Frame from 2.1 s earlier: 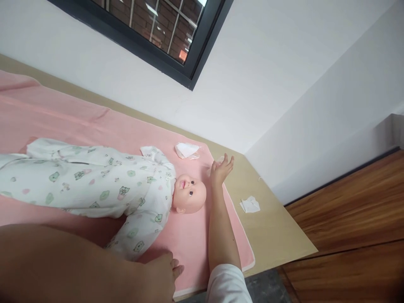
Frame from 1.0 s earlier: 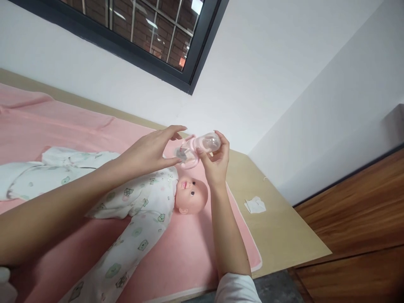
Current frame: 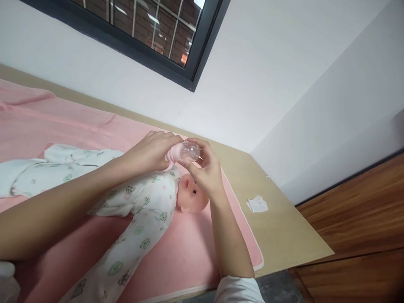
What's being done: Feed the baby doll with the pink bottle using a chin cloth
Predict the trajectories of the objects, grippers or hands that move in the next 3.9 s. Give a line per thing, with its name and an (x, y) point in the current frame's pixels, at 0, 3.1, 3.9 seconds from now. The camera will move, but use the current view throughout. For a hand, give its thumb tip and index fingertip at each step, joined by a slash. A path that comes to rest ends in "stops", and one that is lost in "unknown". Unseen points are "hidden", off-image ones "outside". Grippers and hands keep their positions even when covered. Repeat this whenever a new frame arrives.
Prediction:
pink baby bottle with handles: (173, 154) (128, 133) (134, 135)
clear bottle cap: (191, 151) (209, 171) (216, 174)
left hand: (169, 158)/(184, 149) (126, 135)/(113, 115) (186, 159)/(189, 147)
right hand: (178, 159)/(186, 140) (214, 166)/(216, 160) unknown

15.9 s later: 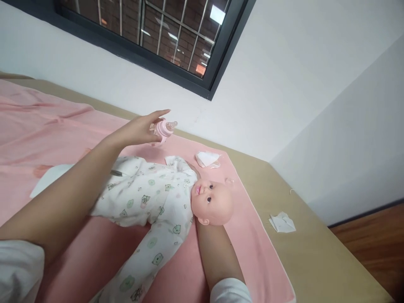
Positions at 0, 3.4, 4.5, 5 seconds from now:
pink baby bottle with handles: (162, 130) (146, 137) stops
baby doll in white printed pajamas: (144, 192) (152, 199) stops
left hand: (161, 139)/(168, 110) (221, 187)/(213, 191) (229, 176)/(212, 181) (230, 183)/(218, 188)

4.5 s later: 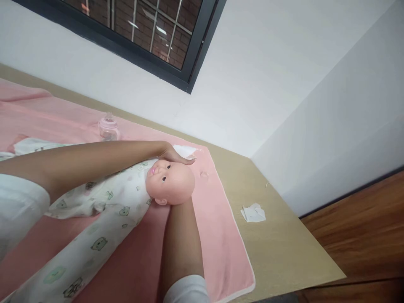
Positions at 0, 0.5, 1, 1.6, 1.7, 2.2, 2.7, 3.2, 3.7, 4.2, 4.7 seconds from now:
baby doll in white printed pajamas: (107, 190) (111, 191) (100, 177) stops
white chin cloth: (185, 151) (185, 151) (185, 151) (185, 151) (185, 151) (185, 151) (185, 151) (185, 151) (183, 151) (172, 162) (160, 171)
left hand: (196, 165)/(184, 173) (198, 173)/(189, 179) (182, 152)/(180, 151) (144, 154)/(152, 148) (141, 153)/(150, 146) (132, 151)/(141, 142) (132, 154)/(142, 145) (131, 155)/(141, 146) (132, 156)/(143, 147) (156, 144)/(171, 114) (143, 166)/(140, 162)

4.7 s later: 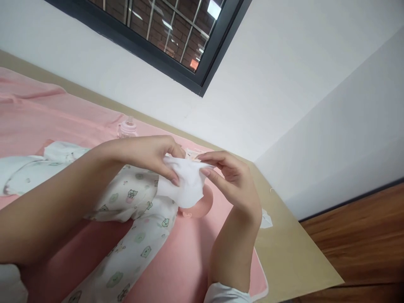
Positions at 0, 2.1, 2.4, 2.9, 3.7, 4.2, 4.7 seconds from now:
white chin cloth: (185, 181) (185, 184) (185, 185) (186, 185) (186, 192) (184, 190) hidden
left hand: (180, 181)/(173, 175) (181, 180)/(179, 182) (182, 178)/(183, 181) (184, 178)/(183, 180) (184, 183)/(184, 186) (175, 182)/(178, 184) unknown
right hand: (204, 168)/(197, 157) (197, 169)/(198, 169) stops

